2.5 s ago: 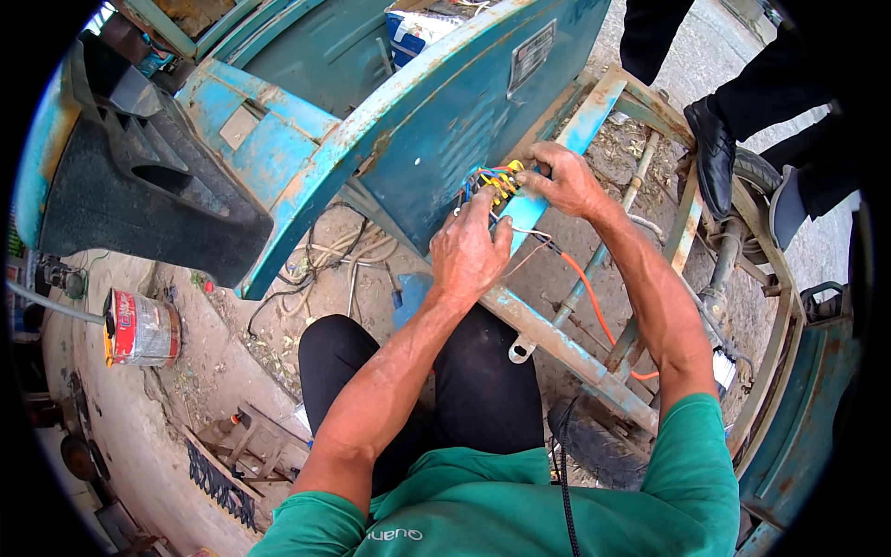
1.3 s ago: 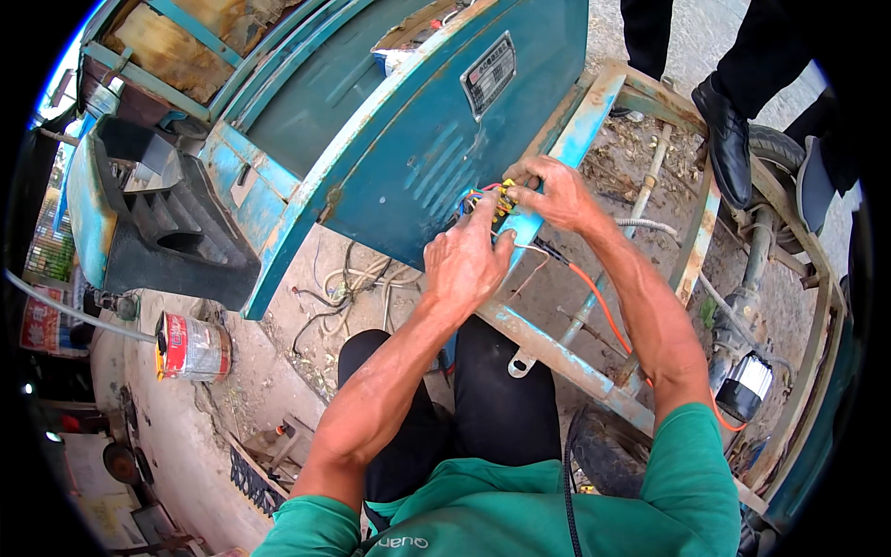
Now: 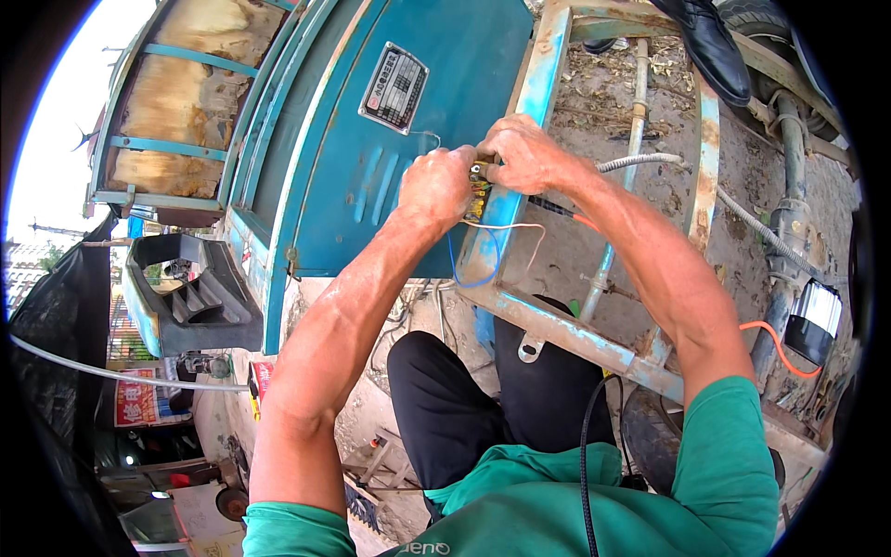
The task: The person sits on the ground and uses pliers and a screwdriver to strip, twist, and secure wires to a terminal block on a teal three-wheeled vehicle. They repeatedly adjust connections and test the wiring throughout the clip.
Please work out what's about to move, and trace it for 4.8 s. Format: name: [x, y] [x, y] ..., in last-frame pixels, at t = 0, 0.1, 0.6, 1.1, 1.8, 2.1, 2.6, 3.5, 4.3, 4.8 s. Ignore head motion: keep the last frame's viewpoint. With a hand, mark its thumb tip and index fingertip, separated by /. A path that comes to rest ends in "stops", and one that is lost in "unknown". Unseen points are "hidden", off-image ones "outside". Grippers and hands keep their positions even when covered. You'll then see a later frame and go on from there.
left hand: [460, 177]/[468, 162] [459, 177]/[467, 162] [458, 176]/[457, 176] [458, 176]/[459, 172] [468, 182]/[465, 179] [471, 183]/[465, 182] [465, 198]/[462, 189] [511, 206]/[466, 193] [456, 181]/[454, 181] [459, 179]/[458, 179]

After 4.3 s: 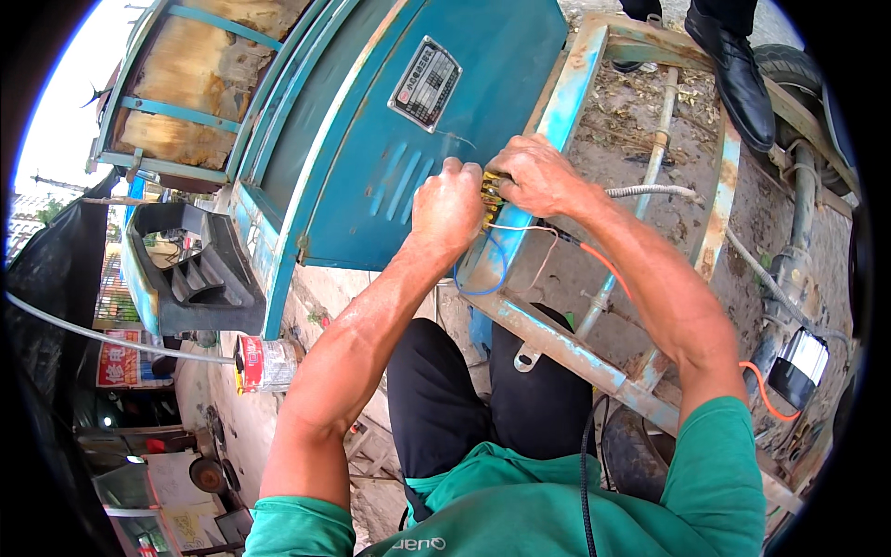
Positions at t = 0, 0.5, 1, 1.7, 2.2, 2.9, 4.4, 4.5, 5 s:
looped blue wire: [483, 290] [483, 290] [483, 290] [483, 290] [479, 290] [486, 284] [493, 272] stops
left hand: [472, 183]/[470, 182] [475, 181]/[473, 181] [484, 175]/[477, 178] [494, 226]/[490, 203] [454, 279]/[452, 266] [464, 221]/[478, 231] [455, 223]/[459, 222] [456, 223]/[459, 225] [457, 211]/[461, 219]
right hand: [507, 185]/[493, 174] [506, 185]/[493, 174] [505, 184]/[500, 176] [510, 183]/[497, 172] [515, 180]/[503, 167] [519, 180]/[507, 164] stops

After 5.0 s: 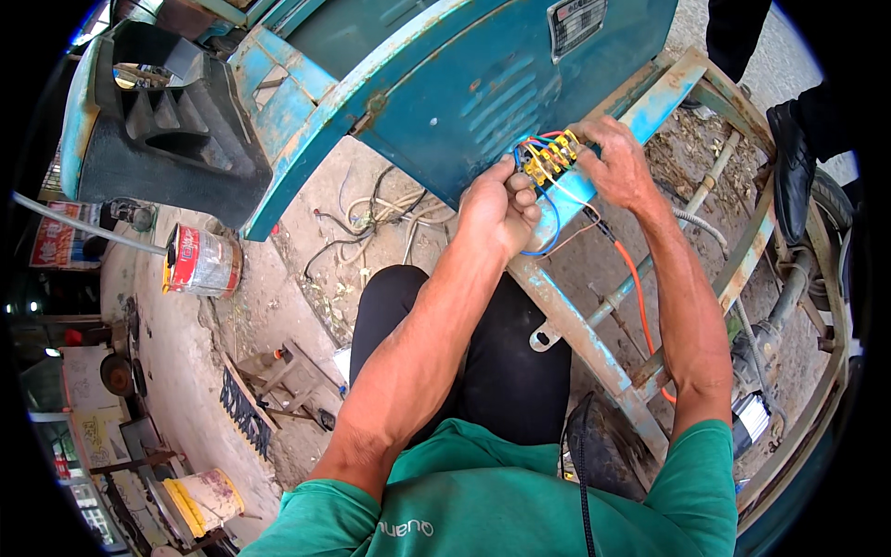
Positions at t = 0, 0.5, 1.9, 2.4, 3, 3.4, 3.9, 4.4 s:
looped blue wire: [551, 242] [547, 242] [560, 207] [556, 234] stops
left hand: [506, 155]/[509, 165] [510, 162]/[514, 169] [518, 160]/[523, 167] [512, 165]/[523, 175] stops

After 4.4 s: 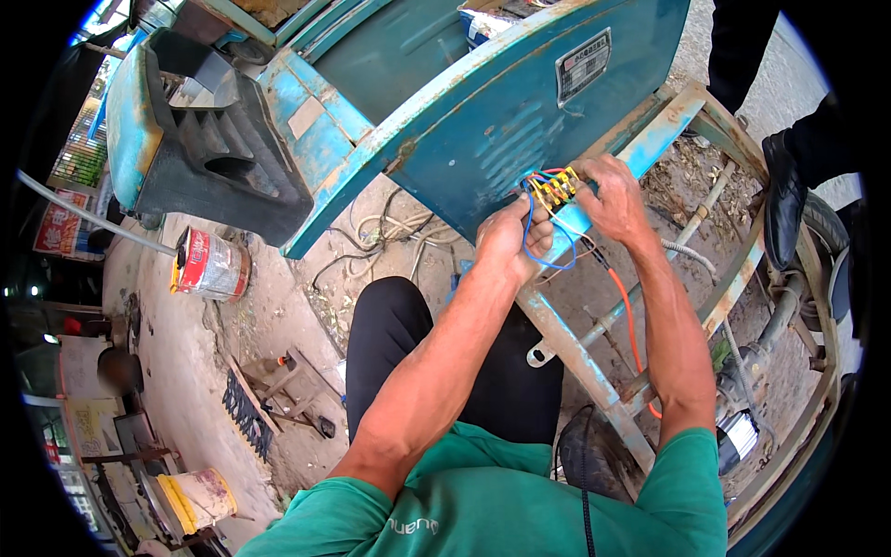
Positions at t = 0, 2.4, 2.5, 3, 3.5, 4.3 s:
looped blue wire: [557, 265] [538, 256] stops
left hand: [521, 195]/[534, 204] [168, 25]/[192, 10] [184, 28]/[204, 16] [165, 63]/[191, 44] [163, 85]/[194, 52] [450, 148]/[447, 152]
right hand: [582, 186]/[577, 169] [593, 208]/[595, 194] [594, 212]/[595, 196] [592, 257]/[595, 239] [576, 253]/[577, 237] [580, 222]/[580, 206]

